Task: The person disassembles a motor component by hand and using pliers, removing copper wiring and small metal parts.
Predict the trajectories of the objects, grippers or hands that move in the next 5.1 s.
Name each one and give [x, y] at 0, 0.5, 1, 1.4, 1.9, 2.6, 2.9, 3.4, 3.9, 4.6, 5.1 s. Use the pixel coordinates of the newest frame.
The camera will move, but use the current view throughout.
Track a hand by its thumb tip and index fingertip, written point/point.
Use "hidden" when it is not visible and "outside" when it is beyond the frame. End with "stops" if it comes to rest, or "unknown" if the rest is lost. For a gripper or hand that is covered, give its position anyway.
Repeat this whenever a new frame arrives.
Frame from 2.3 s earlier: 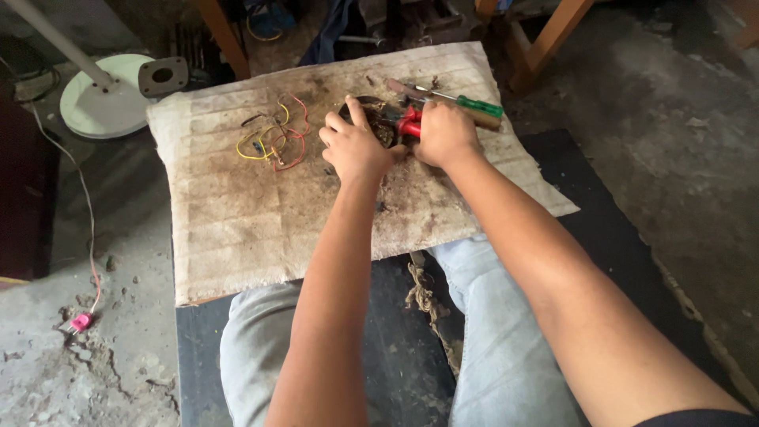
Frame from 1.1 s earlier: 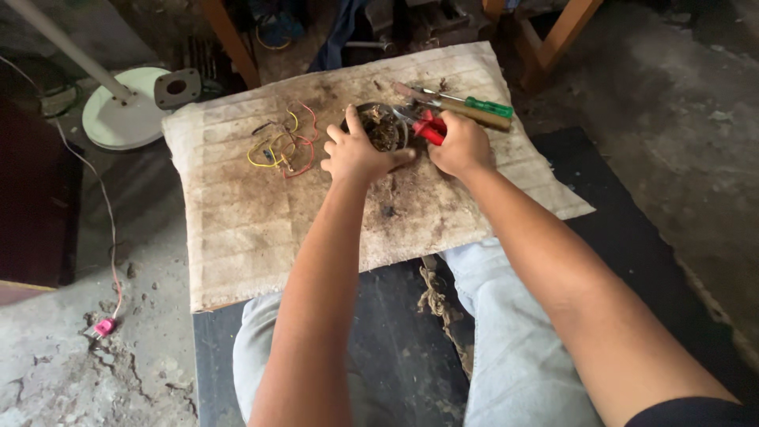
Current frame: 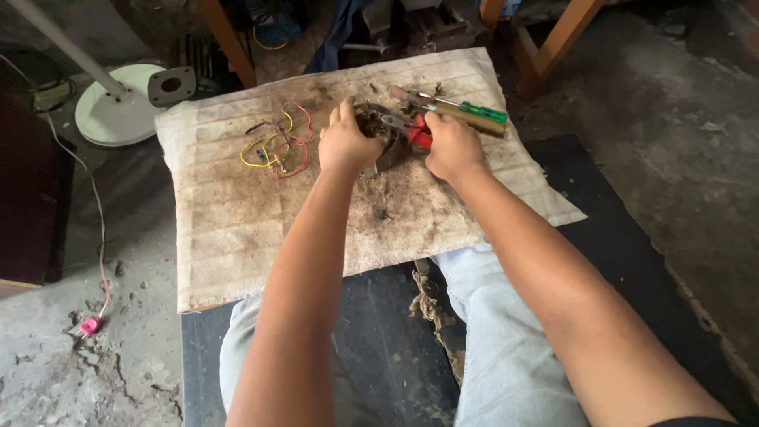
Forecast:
red-handled cutting pliers: [417, 132] [412, 127] [404, 127] [398, 125] [399, 124] [404, 121] [405, 122] [407, 121] [405, 122] [409, 124] [413, 123]
left hand: [381, 139]/[347, 99] [399, 154]/[337, 111] [396, 166]/[345, 105] [394, 165]/[344, 105] [394, 163]/[342, 106] [396, 160]/[344, 103] stops
right hand: [437, 151]/[431, 127] [433, 143]/[429, 128] [423, 148]/[422, 138] [420, 144]/[414, 117] [414, 156]/[418, 88] [418, 148]/[429, 111] [419, 147]/[430, 119] [422, 143]/[430, 116] [427, 141]/[425, 113] [429, 145]/[430, 103] [417, 146]/[434, 110]

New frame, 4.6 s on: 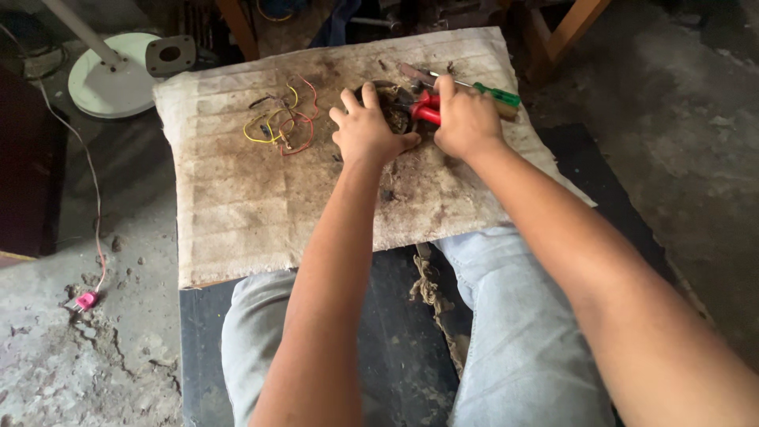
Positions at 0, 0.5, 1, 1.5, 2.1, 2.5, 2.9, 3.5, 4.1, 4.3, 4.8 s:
right hand: [445, 129]/[449, 85] [432, 130]/[452, 93] [437, 130]/[450, 105] [439, 129]/[452, 109] [440, 126]/[454, 105] [444, 135]/[454, 109] [446, 127]/[440, 119] [439, 126]/[437, 95] [438, 129]/[446, 101] stops

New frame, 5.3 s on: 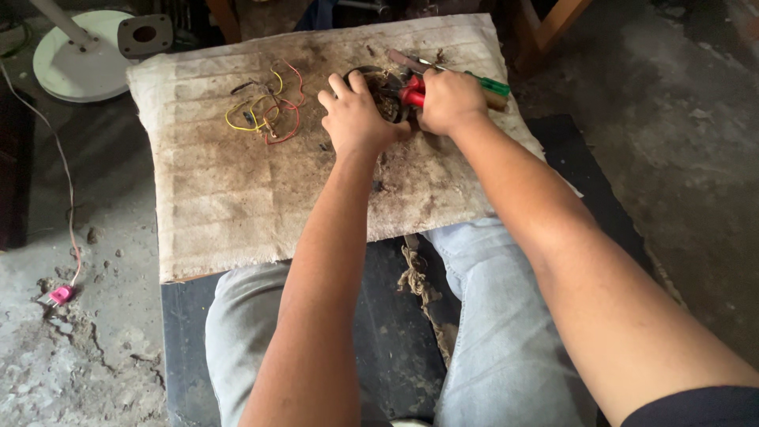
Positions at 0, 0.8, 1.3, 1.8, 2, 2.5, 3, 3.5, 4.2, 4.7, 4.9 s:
red-handled cutting pliers: [414, 93] [415, 93] [414, 90] [417, 95] [420, 96] [425, 92] [458, 94] [447, 107] [462, 91] [459, 95] [458, 97]
left hand: [405, 134]/[350, 76] [406, 134]/[345, 73] [404, 136]/[350, 73] [400, 133]/[353, 67] [396, 135]/[353, 53] [396, 140]/[352, 57] [373, 137]/[349, 52] [399, 125]/[349, 45] [404, 131]/[339, 65] [394, 134]/[344, 62] [391, 137]/[342, 62]
right hand: [431, 113]/[437, 88] [433, 104]/[439, 80] [431, 114]/[438, 90] [433, 115]/[436, 94] [436, 121]/[440, 102] [440, 118]/[435, 88] [453, 126]/[466, 91] [443, 136]/[452, 97] [454, 118]/[465, 80] [388, 115]/[370, 70] [388, 107]/[364, 58]

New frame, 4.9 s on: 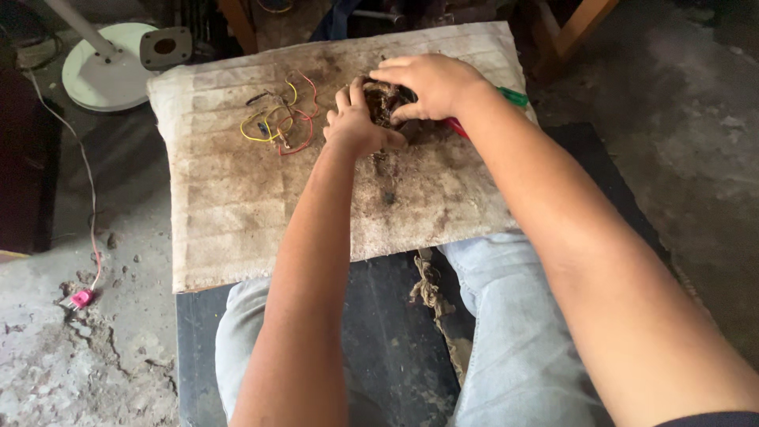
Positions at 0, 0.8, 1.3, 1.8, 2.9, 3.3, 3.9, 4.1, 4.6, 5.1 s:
red-handled cutting pliers: [452, 121] [452, 121] [456, 117] [459, 115] [431, 102] [431, 100] [437, 104] [439, 108] [454, 115] [434, 96]
right hand: [397, 120]/[374, 71] [379, 113]/[381, 80] [442, 152]/[452, 104] [469, 135]/[476, 134] [456, 104]/[460, 91] [459, 112]/[463, 68] [465, 102]/[464, 81] [465, 112]/[465, 88] [476, 125]/[468, 95] [460, 107]/[462, 98]

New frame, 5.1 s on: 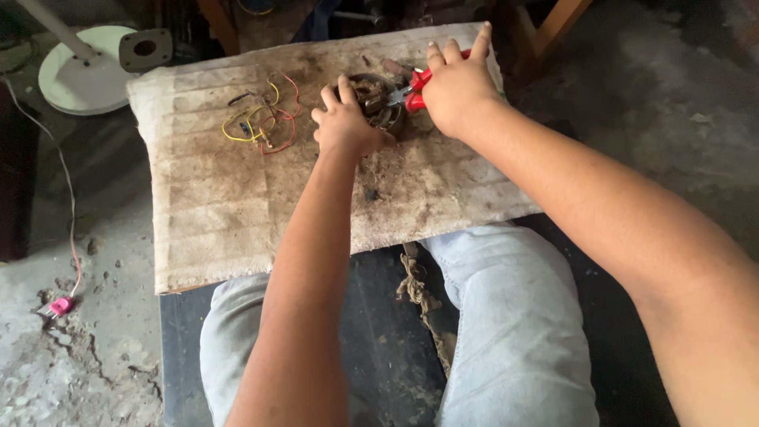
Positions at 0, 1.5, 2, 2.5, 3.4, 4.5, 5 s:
red-handled cutting pliers: [419, 90] [415, 99] [411, 101] [453, 111] [444, 120] [445, 114] [442, 113]
left hand: [394, 148]/[339, 75] [397, 144]/[333, 81] [396, 148]/[331, 83] [403, 138]/[330, 82] [366, 95]/[374, 92] [337, 84]/[334, 57] [379, 114]/[351, 79]
right hand: [447, 105]/[448, 96] [442, 117]/[437, 99] [442, 115]/[434, 106] [465, 134]/[464, 119] [444, 155]/[461, 127] [449, 152]/[463, 137] [452, 153]/[461, 140]

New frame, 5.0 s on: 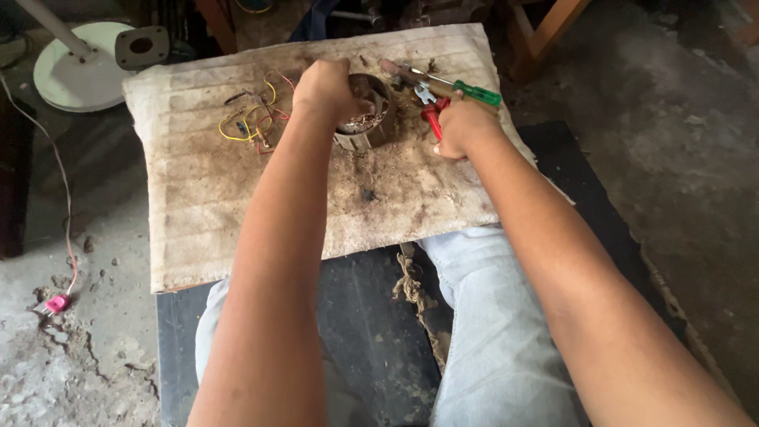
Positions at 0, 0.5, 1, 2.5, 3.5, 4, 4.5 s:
red-handled cutting pliers: [435, 110] [436, 110] [435, 109] [418, 121] [437, 121] [424, 80] [423, 101]
left hand: [372, 112]/[344, 77] [370, 107]/[345, 96] [365, 105]/[351, 85] [383, 152]/[335, 86] [389, 157]/[341, 89] stops
right hand: [446, 151]/[455, 137] [442, 148]/[455, 135] [442, 150]/[456, 134] [437, 149]/[433, 139] [456, 142]/[450, 134] [418, 122]/[408, 87] [445, 114]/[448, 111]

